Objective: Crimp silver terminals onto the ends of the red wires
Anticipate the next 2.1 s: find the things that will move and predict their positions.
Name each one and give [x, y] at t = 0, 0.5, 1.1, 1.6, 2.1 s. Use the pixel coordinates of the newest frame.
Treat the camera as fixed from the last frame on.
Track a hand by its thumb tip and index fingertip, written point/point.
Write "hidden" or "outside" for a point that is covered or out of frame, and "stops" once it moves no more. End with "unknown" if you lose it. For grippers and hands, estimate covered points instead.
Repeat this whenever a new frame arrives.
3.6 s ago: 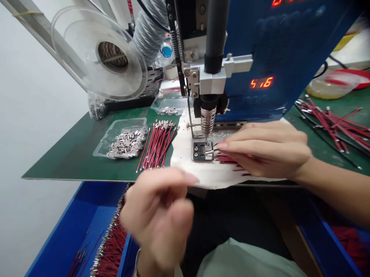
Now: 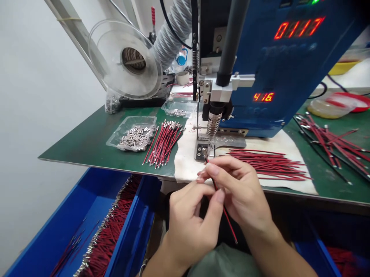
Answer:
red and black wire with silver terminal: [220, 200] [216, 192] [215, 191] [186, 167] [164, 135]
left hand: [218, 191]/[218, 207] [222, 193]/[216, 211] [217, 195]/[212, 211] [184, 171]/[184, 185] [164, 134]/[160, 146]
right hand: [207, 167]/[207, 167] [209, 164]/[207, 166] [210, 164]/[208, 167] [233, 168]/[231, 166] [251, 176]/[246, 183]

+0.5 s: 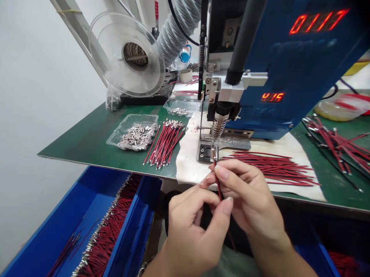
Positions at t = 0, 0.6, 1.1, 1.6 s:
red and black wire with silver terminal: [221, 199] [220, 197] [188, 168] [166, 134]
left hand: [227, 199]/[221, 218] [221, 200]/[216, 217] [186, 173]/[186, 187] [166, 134]/[161, 146]
right hand: [216, 169]/[213, 170] [216, 169]/[213, 172] [238, 171]/[236, 169] [258, 181]/[252, 189]

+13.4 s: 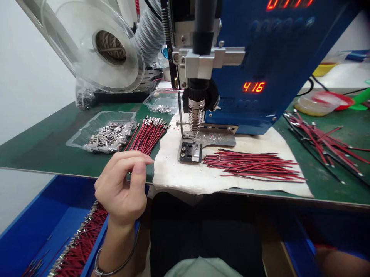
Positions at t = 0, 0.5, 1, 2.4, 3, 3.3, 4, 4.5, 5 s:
red and black wire: hidden hidden hidden hidden hidden hidden [229, 149] [228, 148] [220, 147]

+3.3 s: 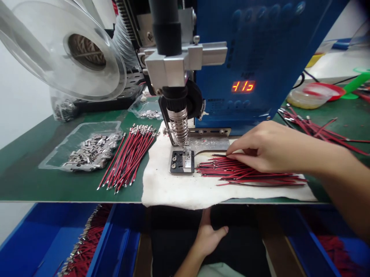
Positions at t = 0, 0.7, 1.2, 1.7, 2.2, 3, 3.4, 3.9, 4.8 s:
red and black wire: hidden [224, 155] [223, 153] [214, 153] [214, 154] [211, 155] [206, 153] stops
left hand: [226, 229]/[213, 204] [226, 230]/[215, 203] [226, 231]/[215, 204] [226, 230]/[214, 204] [226, 230]/[213, 203] [222, 228]/[211, 203] [227, 233]/[211, 201] [54, 183]/[72, 194] [102, 141]/[95, 151]

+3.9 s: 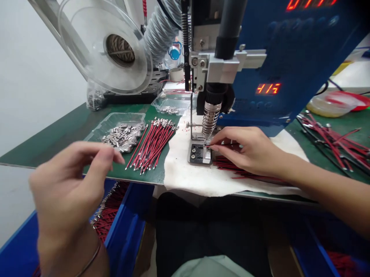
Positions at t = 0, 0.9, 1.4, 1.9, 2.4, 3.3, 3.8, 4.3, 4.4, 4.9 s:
small silver terminal: hidden [129, 137] [176, 127] [178, 151] [193, 142] [205, 143] stops
left hand: [106, 153]/[113, 166] [129, 128]/[120, 137] [165, 108]/[163, 118] [180, 153]/[174, 155] [196, 150]/[182, 154] [207, 151]/[193, 154] [206, 149]/[193, 155] [206, 150]/[190, 158] [206, 149]/[190, 158] [206, 147]/[191, 158]

